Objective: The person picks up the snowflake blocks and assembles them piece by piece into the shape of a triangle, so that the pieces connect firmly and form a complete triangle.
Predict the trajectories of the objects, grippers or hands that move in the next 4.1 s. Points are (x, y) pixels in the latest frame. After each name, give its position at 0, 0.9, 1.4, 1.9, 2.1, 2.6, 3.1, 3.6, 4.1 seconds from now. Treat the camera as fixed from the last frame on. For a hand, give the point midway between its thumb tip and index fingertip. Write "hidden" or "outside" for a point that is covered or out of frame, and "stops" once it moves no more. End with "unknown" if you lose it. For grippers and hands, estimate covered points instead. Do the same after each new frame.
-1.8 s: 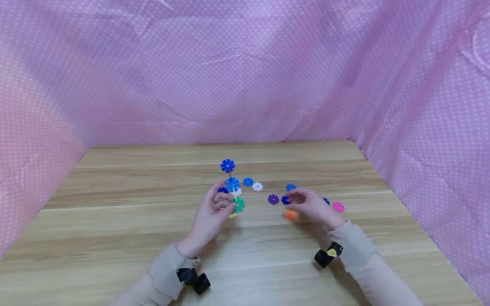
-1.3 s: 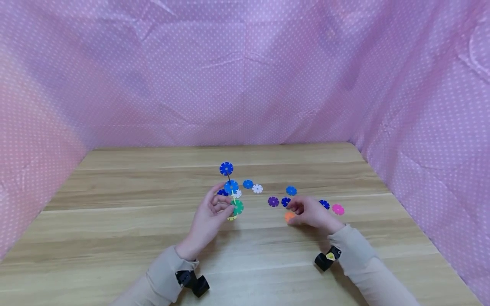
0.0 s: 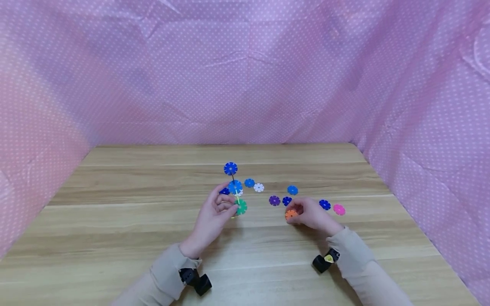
multicolored snowflake block assembly: (236, 187) (242, 190) (244, 190) stops
orange snowflake block: (291, 215) (266, 212) (261, 208) (260, 208) (261, 208) (262, 212) (262, 213) (263, 212) (259, 213)
left hand: (231, 196) (238, 198) (240, 199) stops
right hand: (286, 218) (260, 217) (258, 212) (259, 211) (260, 212) (262, 215) (261, 216) (261, 215) (265, 213)

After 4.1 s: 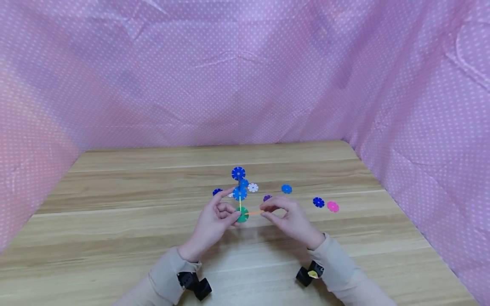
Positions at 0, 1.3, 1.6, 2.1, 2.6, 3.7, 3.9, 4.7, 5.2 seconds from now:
pink snowflake block: (333, 207) (333, 207) (332, 204) (334, 203) (312, 197) (263, 203) (262, 203) (258, 204) (257, 205)
right hand: (260, 213) (332, 204) (332, 207) (330, 208) (309, 200) (262, 203) (261, 203) (258, 206) (256, 205)

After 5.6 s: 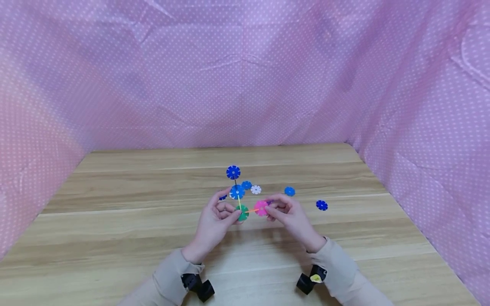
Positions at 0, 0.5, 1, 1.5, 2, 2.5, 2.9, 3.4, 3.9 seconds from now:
dark blue snowflake block: (322, 205) (322, 205) (322, 205) (322, 205) (321, 204) (323, 204) (319, 203) (294, 201) (277, 207)
right hand: (263, 206) (285, 200) (320, 190) (325, 197) (318, 207) (319, 208) (314, 209) (294, 203) (276, 210)

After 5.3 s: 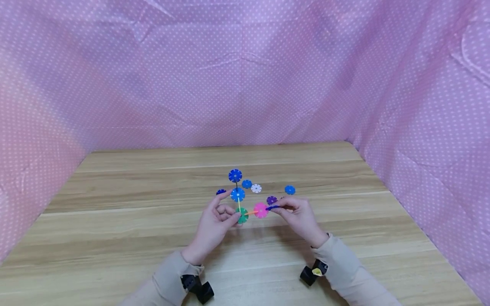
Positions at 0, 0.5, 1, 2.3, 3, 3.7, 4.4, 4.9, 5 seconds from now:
multicolored snowflake block assembly: (238, 195) (238, 197) (236, 196) (206, 194) (203, 193) (209, 191) (217, 189) stops
orange snowflake block: (252, 213) (252, 215) (250, 215) (221, 211) (218, 210) (224, 207) (232, 206) stops
pink snowflake block: (260, 211) (261, 214) (260, 213) (230, 208) (227, 206) (233, 204) (241, 203) stops
dark blue snowflake block: (271, 207) (272, 211) (270, 211) (239, 205) (237, 203) (242, 201) (251, 200) stops
dark blue snowflake block: (285, 201) (285, 201) (285, 201) (285, 201) (286, 201) (274, 200) (264, 195) stops
left hand: (234, 203) (234, 206) (232, 205) (201, 204) (198, 203) (203, 200) (212, 198) stops
right hand: (271, 211) (269, 214) (267, 214) (288, 196) (281, 204) (273, 207) (263, 194) stops

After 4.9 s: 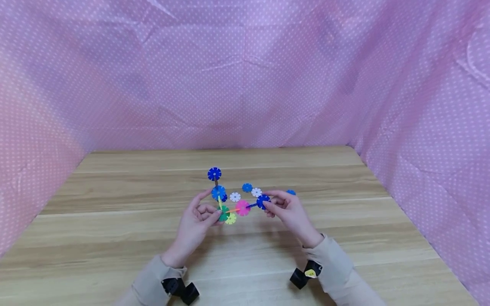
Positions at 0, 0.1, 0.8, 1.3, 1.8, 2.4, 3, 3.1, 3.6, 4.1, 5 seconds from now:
multicolored snowflake block assembly: (219, 193) (219, 193) (220, 195) (220, 194) (217, 194) (217, 194) (209, 193) (208, 193) (205, 193) (207, 188) (210, 192)
orange snowflake block: (234, 211) (233, 211) (234, 213) (234, 212) (232, 211) (231, 212) (223, 211) (223, 211) (219, 210) (223, 205) (225, 210)
pink snowflake block: (243, 207) (243, 207) (244, 209) (244, 209) (241, 208) (240, 209) (233, 209) (232, 208) (228, 207) (232, 202) (235, 207)
dark blue snowflake block: (253, 205) (252, 205) (254, 207) (253, 206) (251, 207) (249, 208) (242, 206) (241, 207) (238, 205) (241, 200) (244, 204)
dark blue snowflake block: (263, 201) (263, 201) (263, 203) (262, 203) (260, 204) (259, 205) (252, 205) (251, 204) (248, 202) (252, 197) (254, 202)
light blue snowflake block: (291, 193) (291, 193) (291, 193) (291, 193) (291, 193) (291, 193) (291, 193) (291, 193) (289, 193) (292, 193) (274, 200)
left hand: (213, 202) (213, 202) (215, 204) (214, 204) (213, 202) (212, 203) (204, 203) (203, 203) (199, 201) (203, 198) (205, 202)
right hand: (262, 200) (262, 200) (261, 203) (261, 202) (259, 204) (274, 200) (288, 189) (288, 190) (286, 196) (287, 196) (271, 201)

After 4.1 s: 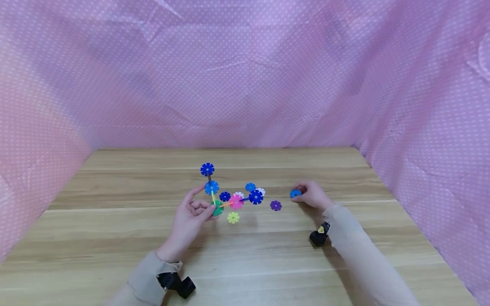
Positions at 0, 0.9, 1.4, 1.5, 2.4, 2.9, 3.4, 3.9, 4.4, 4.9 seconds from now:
multicolored snowflake block assembly: (211, 188) (214, 191) (215, 193) (214, 193) (218, 193) (221, 196) (218, 196) (217, 199) (219, 212) (228, 219)
orange snowflake block: (227, 205) (228, 209) (229, 210) (229, 211) (232, 211) (234, 214) (232, 214) (231, 216) (235, 226) (242, 236)
pink snowflake block: (236, 202) (238, 207) (239, 208) (238, 208) (242, 208) (243, 211) (242, 211) (241, 213) (245, 222) (251, 233)
dark blue snowflake block: (245, 200) (247, 204) (248, 206) (248, 206) (251, 206) (252, 209) (251, 209) (250, 211) (253, 219) (259, 231)
dark blue snowflake block: (256, 197) (257, 202) (258, 203) (258, 203) (262, 203) (263, 206) (261, 208) (260, 208) (263, 216) (268, 227)
light blue snowflake block: (296, 194) (278, 201) (272, 202) (272, 202) (273, 201) (273, 203) (272, 204) (272, 207) (273, 212) (278, 224)
left hand: (206, 197) (209, 201) (209, 202) (209, 202) (213, 202) (216, 206) (214, 205) (212, 207) (204, 199) (218, 204)
right hand: (291, 196) (275, 201) (272, 202) (272, 202) (273, 203) (273, 206) (270, 207) (270, 209) (273, 214) (278, 228)

